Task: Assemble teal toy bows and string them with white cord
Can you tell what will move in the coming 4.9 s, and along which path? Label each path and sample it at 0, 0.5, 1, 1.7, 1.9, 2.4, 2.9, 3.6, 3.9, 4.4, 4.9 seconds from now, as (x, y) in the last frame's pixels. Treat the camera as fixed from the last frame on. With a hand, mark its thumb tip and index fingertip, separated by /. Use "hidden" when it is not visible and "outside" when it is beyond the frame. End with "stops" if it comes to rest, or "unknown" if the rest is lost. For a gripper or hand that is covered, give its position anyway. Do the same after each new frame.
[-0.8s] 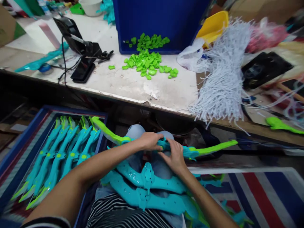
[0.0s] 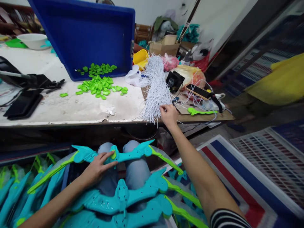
teal toy bow with green tips: (115, 155) (115, 156) (112, 157) (112, 157) (112, 156) (108, 157) (111, 156) (108, 159) (115, 155) (121, 151) (120, 151)
single white cord: hidden hidden (157, 119) (176, 128) (175, 125) (173, 127) (169, 125) (166, 161) (132, 166) (101, 192) (96, 168)
left hand: (104, 165)/(117, 162) (109, 168)/(119, 161) (142, 142)/(140, 131) (184, 154)/(181, 154) (180, 158)/(177, 160) (174, 170)/(171, 173) (182, 169)/(176, 175) (125, 149)/(124, 152) (60, 158)/(62, 164) (79, 177)/(89, 176) (42, 151)/(47, 153)
right hand: (161, 108)/(158, 108) (141, 108)/(139, 104) (159, 113)/(159, 115) (176, 160)/(174, 160) (181, 166)/(181, 168) (182, 175)/(179, 176) (181, 168)/(178, 168) (178, 167)/(182, 154) (177, 163)/(177, 153) (102, 161)/(93, 154) (112, 153)/(105, 148)

